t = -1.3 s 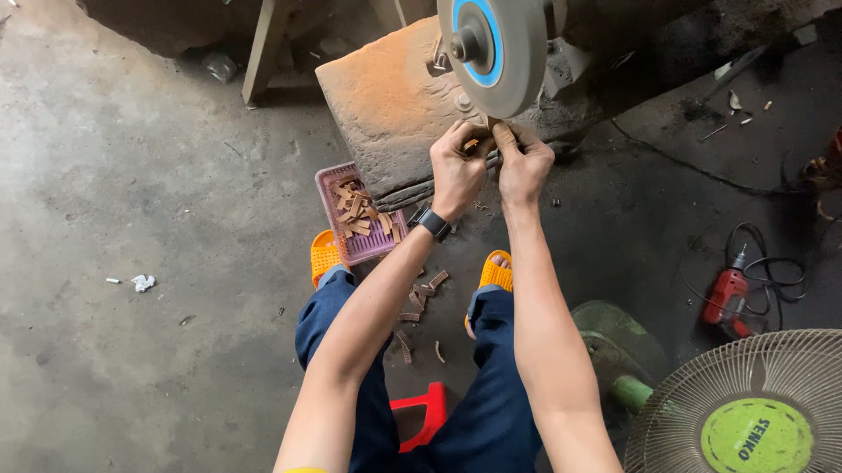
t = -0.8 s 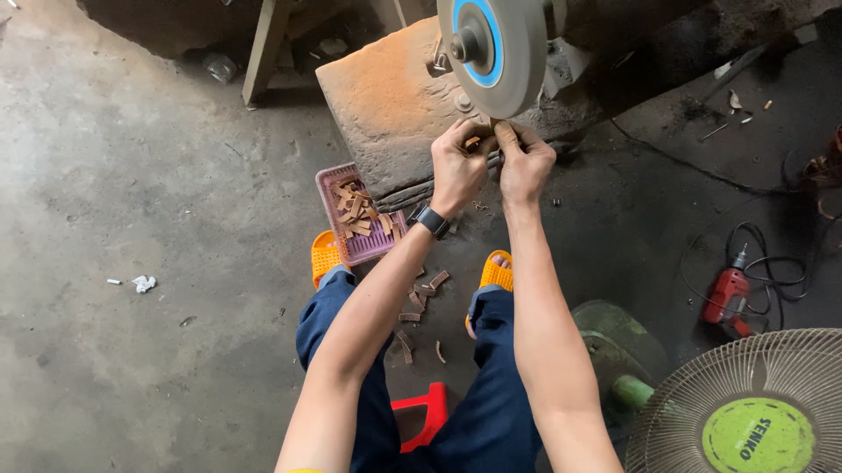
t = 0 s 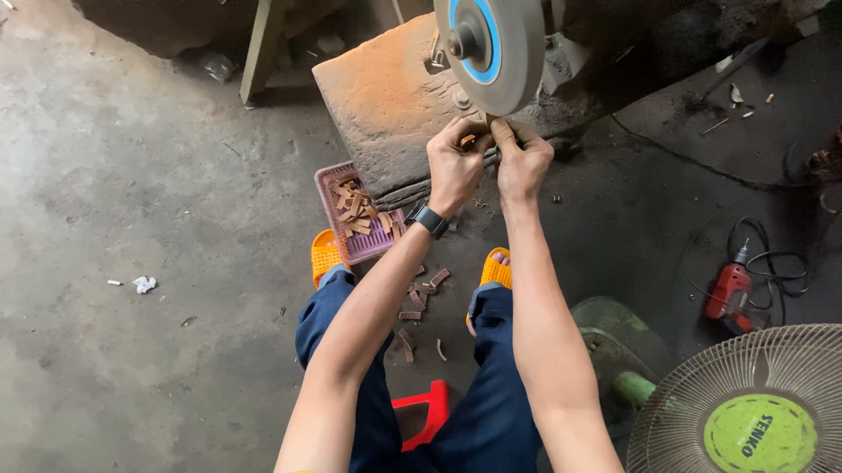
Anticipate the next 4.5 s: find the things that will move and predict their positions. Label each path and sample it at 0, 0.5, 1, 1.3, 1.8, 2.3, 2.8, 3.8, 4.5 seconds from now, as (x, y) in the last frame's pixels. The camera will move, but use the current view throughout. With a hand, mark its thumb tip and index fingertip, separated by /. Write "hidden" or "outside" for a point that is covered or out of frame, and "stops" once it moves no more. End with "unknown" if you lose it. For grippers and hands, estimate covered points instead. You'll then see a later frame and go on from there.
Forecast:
small curved brown wooden piece: (488, 121) (473, 131) (489, 128) (483, 117) (475, 117) (478, 124) (479, 124) (480, 123) (476, 133)
bunch of small brown wooden pieces: (468, 141) (453, 154) (444, 152) (446, 136) (443, 137) (443, 142) (446, 138) (451, 133) (443, 146)
left hand: (491, 133)/(492, 128) (466, 150)/(459, 146) (476, 142)/(471, 137) (472, 121)/(472, 123) (469, 125)/(468, 130) (471, 136)/(460, 126) (475, 132)/(466, 130) (474, 129)/(467, 124) (474, 140)/(472, 139)
right hand: (492, 113)/(493, 120) (459, 134)/(463, 144) (488, 124)/(496, 139) (493, 117)/(497, 125) (489, 117)/(488, 124) (486, 124)/(488, 136) (486, 132)/(481, 114) (491, 126)/(489, 116) (489, 138)/(494, 134)

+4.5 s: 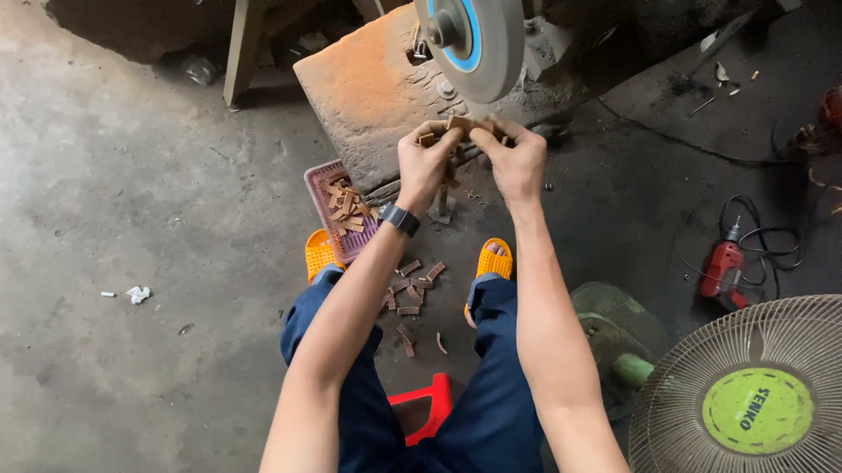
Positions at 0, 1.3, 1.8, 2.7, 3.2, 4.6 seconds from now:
small curved brown wooden piece: (460, 124) (470, 109) (465, 110) (452, 113) (456, 120) (488, 160)
bunch of small brown wooden pieces: (428, 138) (441, 120) (439, 121) (421, 131) (424, 140) (458, 171)
left hand: (458, 131)/(457, 129) (475, 109)/(464, 115) (468, 111)/(457, 114) (448, 122)/(438, 123) (448, 130)/(441, 131) (491, 182)/(488, 172)
right hand: (473, 128)/(479, 123) (486, 113)/(479, 111) (481, 114)/(473, 106) (458, 121)/(452, 109) (465, 120)/(467, 136) (498, 151)/(492, 146)

